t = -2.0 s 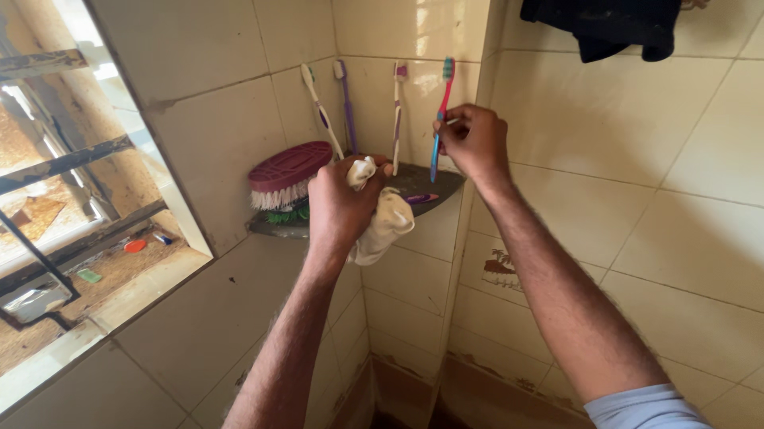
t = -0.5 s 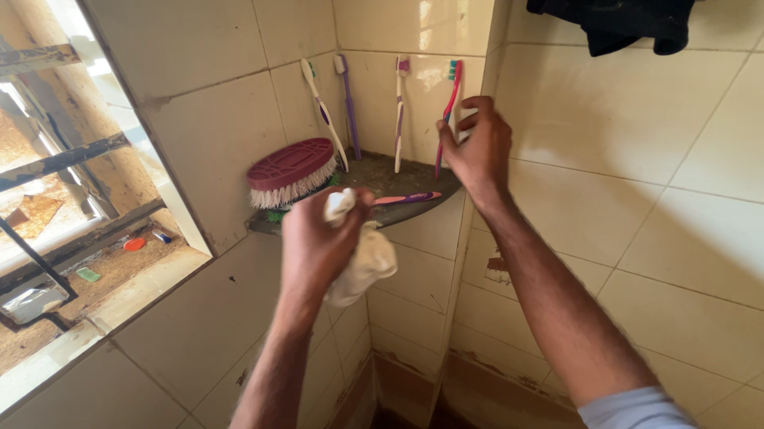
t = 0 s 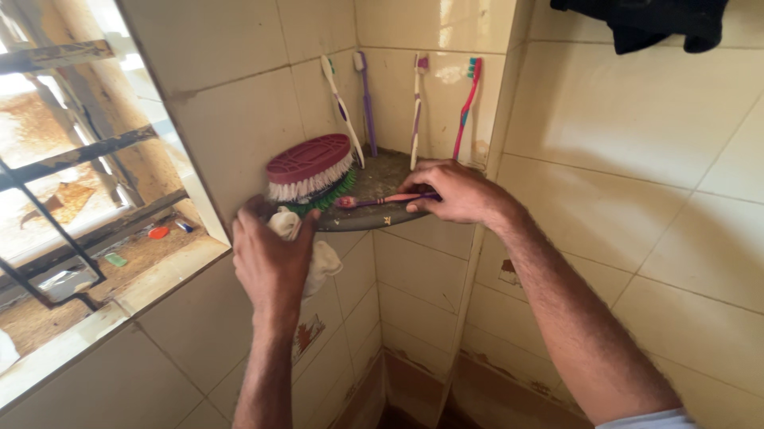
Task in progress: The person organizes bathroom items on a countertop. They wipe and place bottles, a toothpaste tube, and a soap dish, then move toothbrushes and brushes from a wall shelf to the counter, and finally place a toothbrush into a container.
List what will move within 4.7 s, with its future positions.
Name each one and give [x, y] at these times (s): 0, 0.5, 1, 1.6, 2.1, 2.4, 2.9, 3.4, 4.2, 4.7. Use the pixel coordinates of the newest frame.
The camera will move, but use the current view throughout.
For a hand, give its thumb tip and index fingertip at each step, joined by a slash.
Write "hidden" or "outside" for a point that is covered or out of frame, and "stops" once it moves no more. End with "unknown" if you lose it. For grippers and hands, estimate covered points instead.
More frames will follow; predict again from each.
white cloth: [313, 256] [324, 234] [319, 243] [285, 278] [265, 299] [271, 301] [276, 302] [283, 302] [312, 318] [442, 360]
pink and purple toothbrush: [388, 199] [414, 144] [373, 130] [305, 137] [288, 140] [284, 140] [299, 132] [297, 130] [288, 131] [288, 131]
maroon scrub brush with white bristles: [309, 166] [311, 160] [297, 172] [246, 204] [222, 225] [224, 224] [234, 225] [244, 223] [283, 235] [472, 282]
black scrub brush with green bristles: [325, 195] [332, 189] [323, 197] [254, 245] [218, 268] [217, 272] [227, 286] [242, 282] [293, 328] [520, 335]
left hand: [315, 213]/[260, 201] [329, 194]/[262, 184] [320, 200]/[277, 206] [277, 229]/[232, 225] [258, 249]/[212, 245] [260, 249]/[214, 244] [269, 252]/[221, 244] [276, 249]/[230, 242] [310, 265]/[265, 245] [465, 320]/[432, 285]
right hand: [409, 210]/[406, 195] [427, 166]/[425, 159] [373, 153]/[378, 137] [308, 162]/[323, 141] [288, 171]/[310, 139] [292, 169]/[308, 139] [304, 157]/[314, 141] [301, 156]/[310, 138] [340, 203]/[331, 150] [499, 312]/[475, 258]

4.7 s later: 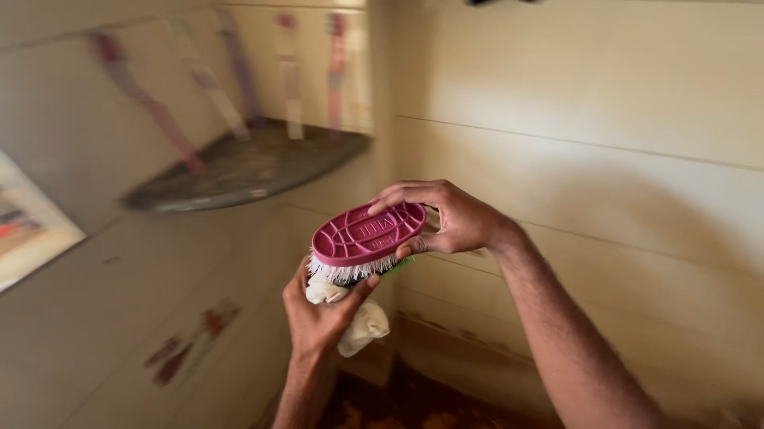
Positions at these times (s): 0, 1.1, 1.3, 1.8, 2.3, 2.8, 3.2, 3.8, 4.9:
white cloth: [358, 322] outside hidden hidden hidden hidden hidden hidden hidden

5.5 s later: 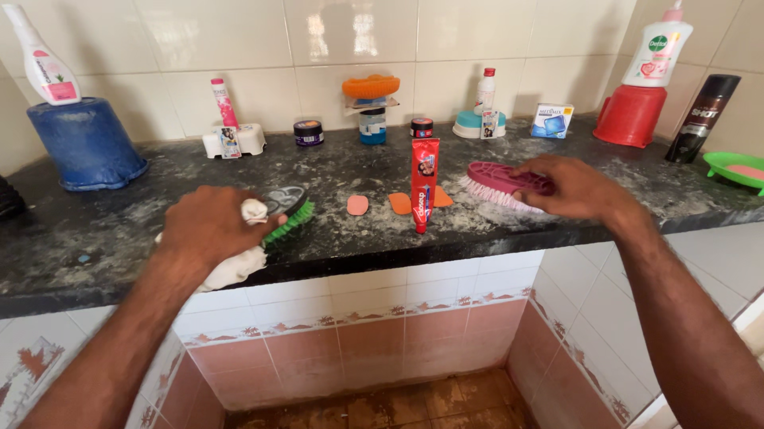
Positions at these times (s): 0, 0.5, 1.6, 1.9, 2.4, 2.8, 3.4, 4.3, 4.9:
white cloth: [234, 263] [225, 262] [270, 322] [347, 385] outside outside outside hidden hidden
black scrub brush with green bristles: [281, 211] [275, 212] [264, 230] [264, 230] [264, 230] hidden hidden hidden hidden
left hand: [284, 226]/[261, 206] [275, 225]/[248, 202] [261, 258]/[256, 251] [340, 318]/[333, 315] outside outside outside unknown
right hand: [518, 199]/[515, 173] [520, 197]/[517, 170] [548, 193]/[556, 163] [591, 270]/[592, 265] outside outside outside unknown

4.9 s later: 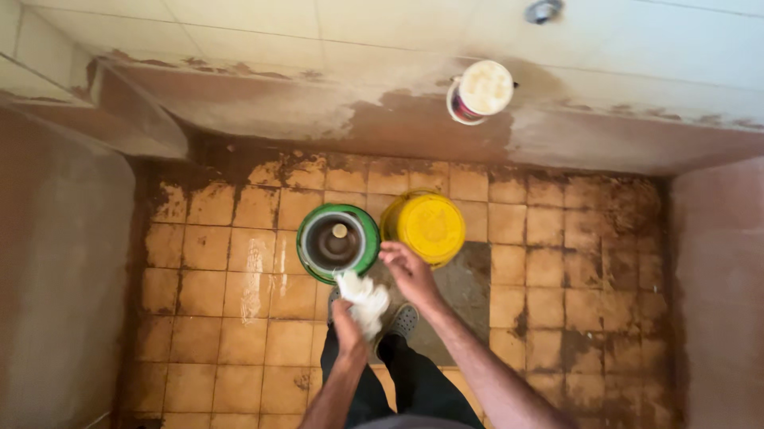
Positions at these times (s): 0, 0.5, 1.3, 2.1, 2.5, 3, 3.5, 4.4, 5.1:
white cloth: [364, 303] [342, 307] [345, 319] [362, 296] [384, 273] [419, 232] [442, 220] [506, 133] [711, 94]
small beige cylinder: [340, 231] [349, 231] [380, 250] [496, 262] [540, 240] [565, 212] [583, 176] [574, 130] [633, 186]
plastic tub with orange and pink label: [481, 92] [481, 92] [481, 92] [481, 92] [481, 92] [481, 92] [481, 92] [481, 91] [668, 75]
left hand: [343, 293]/[359, 281] [333, 292]/[324, 289] [340, 299]/[326, 290] [357, 273]/[343, 260] [383, 249]/[371, 239] [421, 208]/[414, 198] [444, 195]/[440, 185] [521, 114]/[498, 48] [762, 90]/outside
right hand: [386, 259]/[382, 248] [348, 253]/[346, 236] [378, 251]/[382, 244] [496, 270]/[508, 251] [541, 245]/[552, 231] [568, 214]/[579, 207] [583, 178]/[595, 172] [569, 135]/[583, 113] [656, 194]/[647, 182]

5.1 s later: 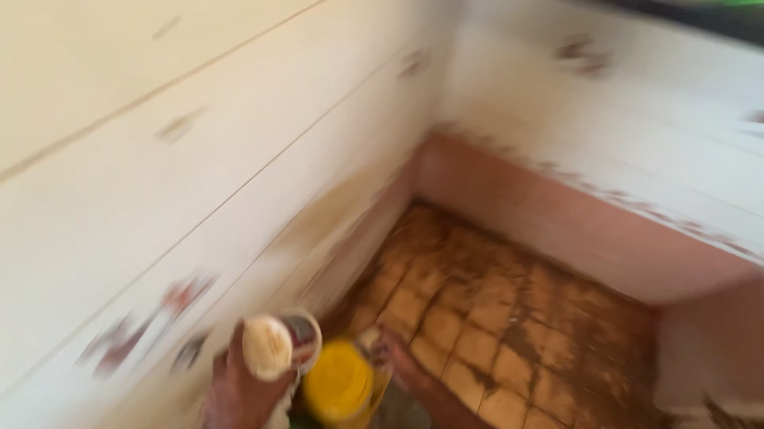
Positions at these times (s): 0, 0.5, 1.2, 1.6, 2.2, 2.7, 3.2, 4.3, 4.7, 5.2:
white cloth: [282, 411] [551, 306] [690, 257] outside outside [730, 155] hidden outside outside outside
small beige cylinder: [370, 342] [595, 294] outside outside outside outside outside outside outside outside
plastic tub with orange and pink label: [279, 344] [577, 244] [706, 174] outside outside outside outside outside outside outside
left hand: [306, 355]/[238, 297] [607, 296]/[565, 221] [755, 242]/[703, 187] outside outside [757, 143]/outside [731, 118]/[741, 121] outside outside outside
right hand: [382, 334]/[372, 327] [582, 289]/[589, 263] outside outside outside outside outside outside outside outside

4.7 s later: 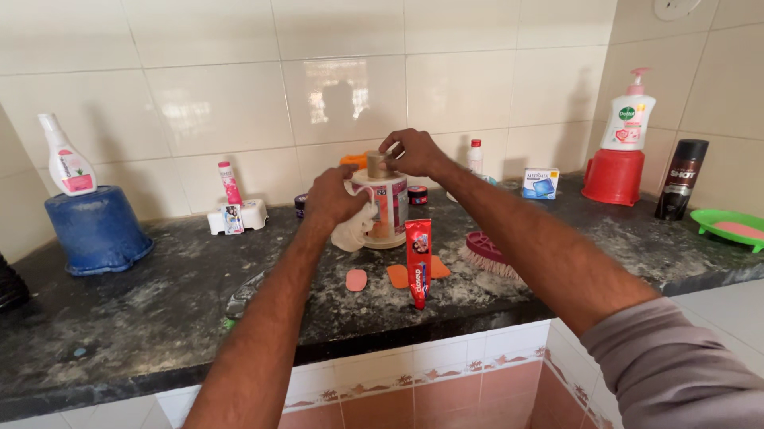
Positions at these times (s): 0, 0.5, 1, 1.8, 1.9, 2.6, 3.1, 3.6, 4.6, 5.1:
white cloth: [355, 224] [353, 215] [365, 165] outside hidden hidden hidden hidden hidden hidden
left hand: [368, 193]/[354, 168] [357, 183]/[349, 166] [326, 131]/[356, 118] outside unknown
right hand: [384, 166]/[385, 150] [384, 148]/[390, 133] [356, 177]/[361, 146] unknown

